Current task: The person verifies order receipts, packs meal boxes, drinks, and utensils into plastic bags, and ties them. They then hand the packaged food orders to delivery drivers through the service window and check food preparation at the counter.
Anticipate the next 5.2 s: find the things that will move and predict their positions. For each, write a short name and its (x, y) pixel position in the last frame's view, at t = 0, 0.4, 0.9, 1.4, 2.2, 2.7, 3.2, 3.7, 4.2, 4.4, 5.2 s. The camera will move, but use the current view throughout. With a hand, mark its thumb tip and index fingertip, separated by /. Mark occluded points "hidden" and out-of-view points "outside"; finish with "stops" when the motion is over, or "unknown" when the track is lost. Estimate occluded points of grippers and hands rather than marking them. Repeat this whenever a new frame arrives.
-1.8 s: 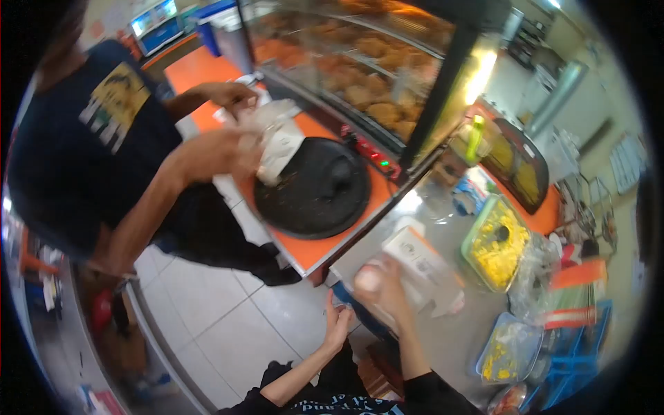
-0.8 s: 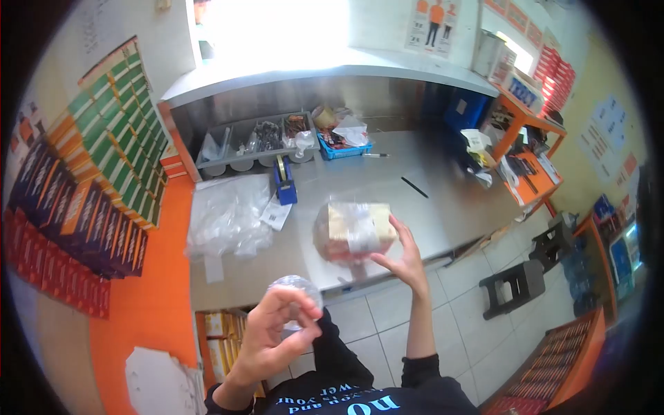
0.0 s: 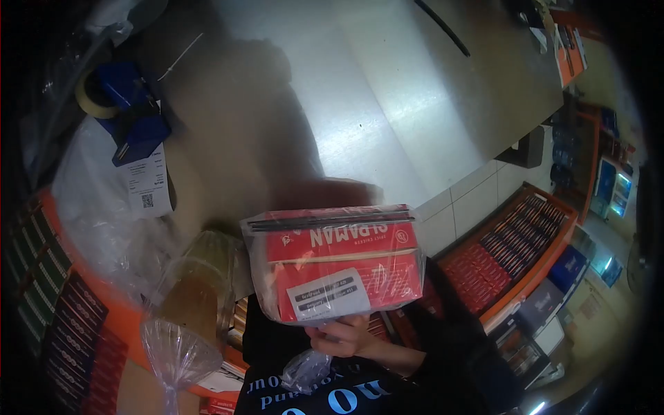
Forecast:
bagged cups of yellow drink: (195, 306) (196, 343) outside (218, 373) (200, 384) (184, 329) (124, 250) (116, 276) (86, 375) (103, 368) (112, 335)
bagged red meal box: (337, 268) (349, 247) (351, 315) (401, 328) (417, 332) (318, 340) (87, 213) (86, 233) (109, 402) (142, 379) (164, 306)
left hand: outside outside outside (361, 362)/(348, 347) (381, 338)/(323, 328) (345, 397)/(336, 364) (169, 326)/(159, 290) (205, 352)/(186, 315) outside/(166, 384) outside/(256, 376) (194, 334)/(148, 292)
right hand: (315, 326)/(319, 338) (331, 321)/(340, 325) (371, 331)/(380, 299) (445, 316)/(440, 309) (386, 376)/outside unknown

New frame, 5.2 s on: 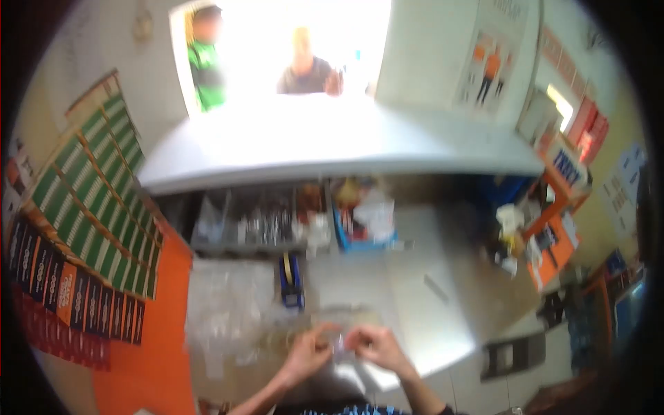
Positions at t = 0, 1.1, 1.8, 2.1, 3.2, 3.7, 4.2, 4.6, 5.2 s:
bagged cups of yellow drink: (282, 337) (285, 326) (287, 325) (283, 328) (302, 337) (303, 81) (297, 86) (290, 87) (290, 87)
bagged red meal box: (345, 326) (344, 324) (343, 324) (342, 326) (405, 262) (368, 86) (361, 99) stops
black pen: (436, 287) (436, 287) (436, 287) (436, 287) (436, 287) (436, 287) (436, 287) (434, 286) (523, 237)
left hand: (331, 346)/(337, 326) (334, 339)/(331, 332) (333, 338)/(333, 332) (340, 344)/(340, 338) (341, 337)/(285, 278) (320, 56)/(287, 45) (308, 89)/(286, 73) (405, 139)/(379, 115) (507, 267)/(492, 261)
right hand: (353, 344)/(347, 336) (343, 332)/(341, 327) (344, 334)/(341, 327) (350, 339)/(351, 339) (460, 253)/(461, 232) (376, 43)/(373, 43) (444, 145)/(441, 137) (435, 292)/(437, 283) (522, 237)/(522, 236)

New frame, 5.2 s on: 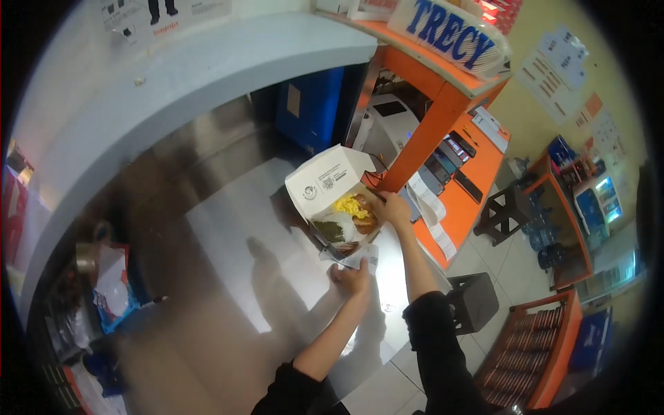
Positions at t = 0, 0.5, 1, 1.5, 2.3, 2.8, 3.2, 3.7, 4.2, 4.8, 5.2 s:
black pen: (379, 197) (343, 293) (186, 366) (208, 409) (199, 401) stops
orange Mang Katsu meal box: (342, 213) (279, 282) (261, 296) (261, 296) (261, 296) (291, 322) (282, 337) (272, 332) (263, 333) (277, 336) (173, 377)
white order receipt: (358, 258) (235, 369) (191, 400) (198, 397) (194, 399) (202, 405) stops
left hand: (363, 258)/(329, 257) (253, 381)/(205, 349) (207, 414)/(188, 396) outside/(185, 395) outside/(173, 391) (278, 332)/(283, 302) (301, 341)/(310, 313) (289, 368)/(255, 361) (258, 367)/(236, 349) (271, 372)/(262, 343) outside/(111, 401)
right hand: (379, 196)/(382, 192) (314, 302)/(316, 300) (184, 369)/(181, 362) (200, 405)/(213, 410) (249, 378)/(250, 364) (332, 311)/(327, 304) (323, 311)/(317, 310) (231, 359)/(223, 337) (274, 348)/(252, 333) (300, 352)/(265, 331) (192, 392)/(160, 373)

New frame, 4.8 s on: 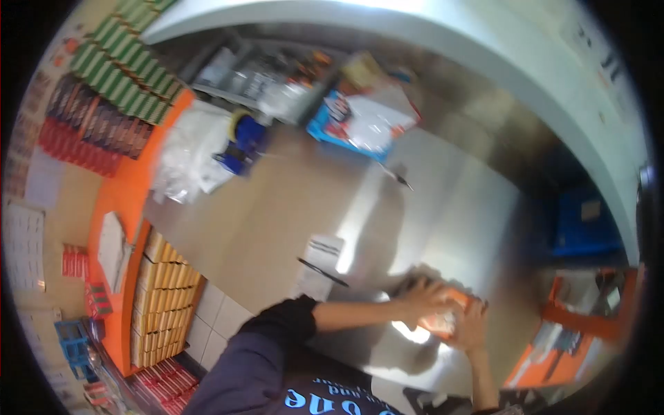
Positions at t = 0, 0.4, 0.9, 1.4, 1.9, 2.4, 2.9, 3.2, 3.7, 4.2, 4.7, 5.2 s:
orange Mang Katsu meal box: (444, 311) (333, 235) (341, 238) (341, 238) (341, 238) (341, 238) (341, 238) (341, 238) (341, 238) (341, 238) (339, 240) (308, 365)
clear plastic bag: hidden (161, 156) (164, 166) (137, 175) (115, 251) (159, 282) (153, 329) (178, 345) (176, 361) (143, 303) (292, 330) (223, 325)
left hand: (414, 327)/(442, 308) (238, 211)/(241, 183) (155, 160)/(156, 144) (156, 179)/(150, 163) (141, 275)/(148, 268) (148, 296)/(170, 277) (174, 364)/(168, 347) (166, 338)/(160, 340) (186, 371)/(185, 372) (133, 344)/(128, 331) (312, 295)/(315, 292) (226, 307)/(227, 306)
right hand: (438, 335)/(448, 302) (341, 269)/(338, 227) (186, 159)/(188, 158) (137, 186)/(141, 183) (130, 270)/(137, 225) (187, 310)/(188, 310) (161, 345)/(173, 343) (221, 356)/(226, 361) (210, 339)/(197, 335) (169, 271)/(154, 259) (327, 247)/(345, 210) (293, 378)/(293, 342)

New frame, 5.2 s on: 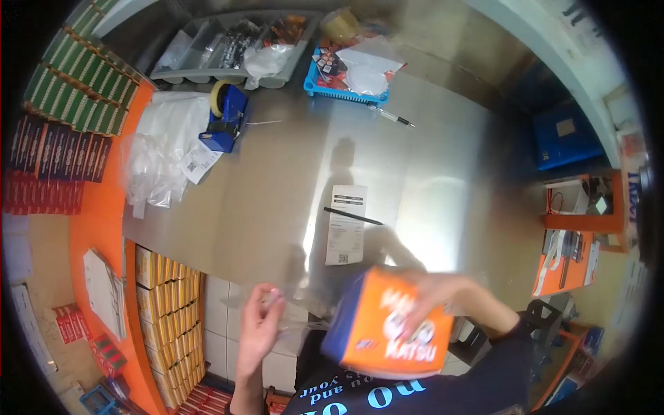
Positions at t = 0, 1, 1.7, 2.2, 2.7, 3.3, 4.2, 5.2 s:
orange Mang Katsu meal box: (392, 322) (263, 294) (231, 227) (230, 213) stops
white order receipt: (347, 225) (347, 225) (347, 225) (347, 232) (146, 252) (220, 215) hidden hidden
clear plastic bag: (296, 316) (248, 289) (224, 240) (162, 204) (153, 221) (235, 230) (182, 137) (178, 141)
left hand: (282, 297)/(281, 294) (195, 262)/(210, 257) (180, 263)/(172, 243) (103, 229)/(86, 175) (120, 256)/(90, 209) (216, 239)/(215, 228) (158, 154)/(181, 128) (247, 21)/(249, 19)
right hand: (406, 334)/(374, 302) (238, 293)/(241, 269) (266, 267)/(271, 244) (342, 237)/(372, 225) (149, 256)/(144, 239) (227, 218)/(238, 196) (254, 38)/(268, 32) (251, 33)/(260, 31)

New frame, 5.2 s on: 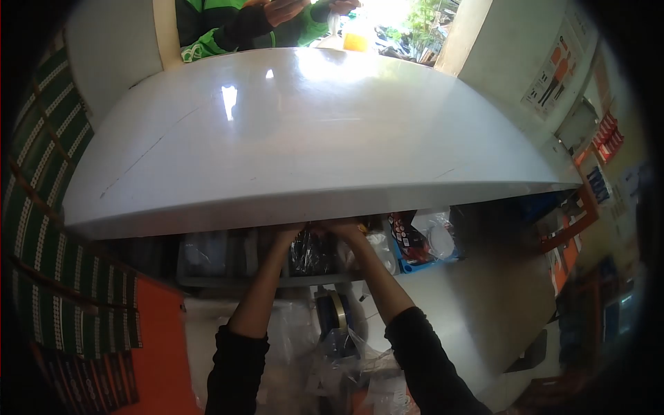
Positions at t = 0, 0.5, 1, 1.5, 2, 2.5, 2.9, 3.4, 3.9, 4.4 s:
orange Mang Katsu meal box: (373, 399) (373, 399) (373, 399) (373, 399) (391, 405) outside outside (363, 405) (356, 395) (391, 411)
clear plastic bag: (358, 384) (358, 384) outside outside (426, 408) outside outside outside (351, 396) (397, 405)
black plastic spoon: hidden (464, 351) hidden outside (409, 401) outside outside (359, 408) (354, 396) hidden
left hand: (308, 199)/(300, 190) (355, 330)/(317, 292) outside outside outside/(379, 403) outside outside outside (374, 411)/(374, 402) outside/(398, 410)
right hand: (312, 212)/(312, 205) (436, 379)/(422, 342) outside outside/(455, 405) outside/(467, 406) outside outside outside (262, 208)/(254, 203) (300, 246)/(299, 244)

